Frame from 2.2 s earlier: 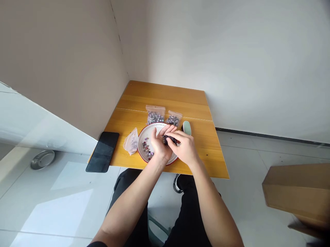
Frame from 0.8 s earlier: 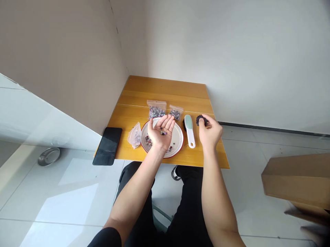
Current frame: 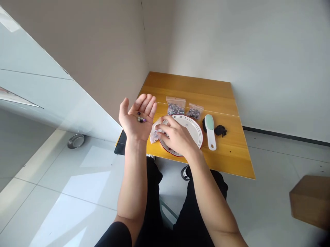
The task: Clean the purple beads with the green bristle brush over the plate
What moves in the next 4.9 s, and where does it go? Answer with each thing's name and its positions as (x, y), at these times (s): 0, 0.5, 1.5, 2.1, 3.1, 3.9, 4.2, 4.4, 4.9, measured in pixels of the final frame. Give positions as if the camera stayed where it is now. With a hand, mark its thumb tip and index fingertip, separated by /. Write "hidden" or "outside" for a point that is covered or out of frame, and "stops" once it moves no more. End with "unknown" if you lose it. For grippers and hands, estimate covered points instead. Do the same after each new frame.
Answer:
green and white bristle brush: (210, 128) (210, 128) (210, 128) (210, 128) (210, 128) (210, 128) (209, 124) (210, 122) (186, 123)
handful of purple beads: (141, 118) (148, 122) hidden hidden hidden hidden hidden hidden hidden
left hand: (127, 97)/(144, 96) (140, 95)/(157, 101) (164, 99)/(180, 108) (183, 113)/(191, 121) (181, 116)/(191, 123) (174, 114)/(190, 115) (170, 112)/(191, 111) (168, 112)/(191, 110) (166, 113)/(188, 109)
right hand: (160, 133)/(155, 131) (160, 130)/(157, 134) (177, 148)/(177, 138) (183, 143)/(181, 146) (183, 130)/(181, 129) (203, 124)/(197, 118) (207, 128)/(210, 121) (210, 127)/(210, 119) (193, 130)/(187, 119)

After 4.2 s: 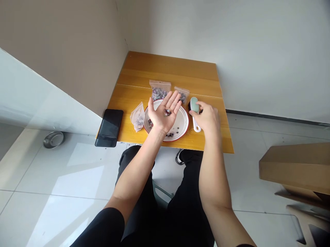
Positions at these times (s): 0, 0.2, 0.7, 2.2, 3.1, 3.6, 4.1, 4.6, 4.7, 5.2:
green and white bristle brush: (194, 107) (195, 104) (169, 106) (164, 108) (165, 106) (169, 105) (171, 108) (172, 109) (169, 110) (170, 108)
left hand: (152, 95)/(175, 93) (150, 95)/(175, 92) (147, 96)/(171, 90) (149, 101)/(167, 89) stops
right hand: (192, 110)/(195, 103) (195, 109)/(195, 101) (177, 113)/(170, 101) (174, 115)/(167, 106) (175, 116)/(169, 105) (176, 115)/(171, 105) stops

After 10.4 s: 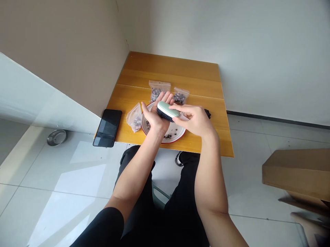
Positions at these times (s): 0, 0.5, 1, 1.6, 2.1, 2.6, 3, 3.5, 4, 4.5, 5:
green and white bristle brush: (168, 112) (166, 112) (165, 110) (170, 109) (169, 110) (166, 110) (167, 110) (170, 109) (168, 106) (171, 108) (198, 93)
left hand: (143, 102)/(164, 91) (145, 101)/(165, 90) (148, 101)/(167, 91) (146, 101)/(165, 91) (148, 102)/(166, 92) (149, 102)/(168, 92) (150, 102)/(169, 92) (150, 102)/(169, 92) (149, 102)/(167, 92) (148, 102)/(165, 91) (144, 100)/(164, 92)
right hand: (174, 118)/(168, 107) (174, 118)/(168, 108) (174, 117)/(167, 106) (176, 117)/(169, 106) (176, 117)/(170, 106) (176, 117)/(170, 106) (175, 117)/(169, 106) (174, 117)/(169, 106) (174, 116)/(169, 105) (175, 116)/(170, 105) (192, 104)/(191, 92)

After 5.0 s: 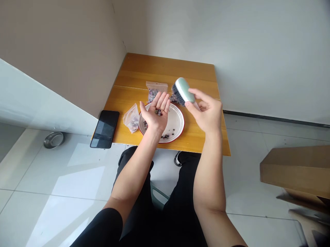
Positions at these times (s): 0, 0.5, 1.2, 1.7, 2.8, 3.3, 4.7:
green and white bristle brush: (184, 93) (195, 105) (190, 101) stops
small black cloth: (204, 113) (204, 113) (204, 113) (202, 114) (168, 116) (164, 114) (170, 111)
left hand: (141, 100)/(160, 92) (140, 99)/(157, 91) (140, 100)/(156, 92) (141, 99)/(157, 93) (151, 101)/(170, 97) stops
right hand: (188, 104)/(187, 92) (191, 109)/(193, 103) (196, 111)/(193, 109) (201, 116)/(199, 111) (170, 118)/(165, 113) (169, 116)/(164, 111) (170, 114)/(164, 110)

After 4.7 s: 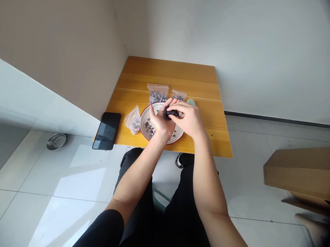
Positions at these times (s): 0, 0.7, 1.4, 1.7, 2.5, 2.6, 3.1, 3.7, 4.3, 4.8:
small black cloth: (171, 113) (170, 115) (171, 116) (171, 119) (173, 118) (172, 118) (172, 117) (172, 111) (213, 104) (205, 110)
handful of purple beads: hidden hidden hidden hidden hidden hidden hidden hidden (169, 117) (159, 110)
left hand: (151, 104)/(171, 98) (152, 105)/(170, 97) (153, 105)/(173, 99) (153, 105)/(173, 99) (164, 105)/(173, 100) (165, 106)/(174, 101) (165, 106)/(174, 100) (166, 105)/(173, 100) (166, 105)/(173, 99) (153, 97)/(161, 87)
right hand: (171, 116)/(165, 111) (170, 117)/(166, 112) (172, 118)/(167, 113) (173, 120)/(167, 115) (173, 118)/(167, 113) (173, 119)/(167, 114) (173, 118)/(166, 113) (174, 112)/(169, 107) (213, 106)/(219, 96) (199, 100)/(197, 93)

